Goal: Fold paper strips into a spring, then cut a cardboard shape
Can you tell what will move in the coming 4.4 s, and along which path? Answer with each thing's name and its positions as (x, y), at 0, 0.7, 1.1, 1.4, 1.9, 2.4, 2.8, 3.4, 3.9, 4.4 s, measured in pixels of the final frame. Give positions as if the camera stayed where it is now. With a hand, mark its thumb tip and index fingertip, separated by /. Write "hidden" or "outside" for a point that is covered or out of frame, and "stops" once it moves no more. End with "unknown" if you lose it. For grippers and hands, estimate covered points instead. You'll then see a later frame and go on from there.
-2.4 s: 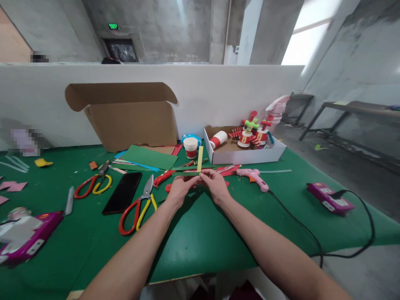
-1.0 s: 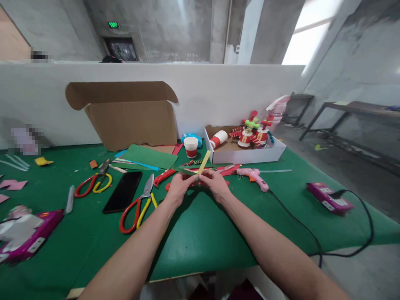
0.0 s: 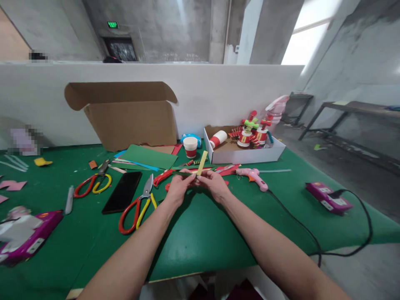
left hand: (198, 174)/(193, 175) (200, 173)/(195, 174) (199, 176)/(199, 169) (202, 176)/(199, 172) (199, 177)/(197, 175) (197, 177)/(198, 176) (198, 178)/(196, 172) (195, 175)/(195, 174) (199, 176)/(195, 168) (196, 174)/(194, 173)
right hand: (196, 177)/(197, 174) (198, 174)/(201, 173) (199, 171)/(203, 174) (198, 172)/(202, 176) (198, 174)/(201, 175) (197, 175)/(201, 176) (198, 172)/(205, 174) (202, 169)/(207, 172) stops

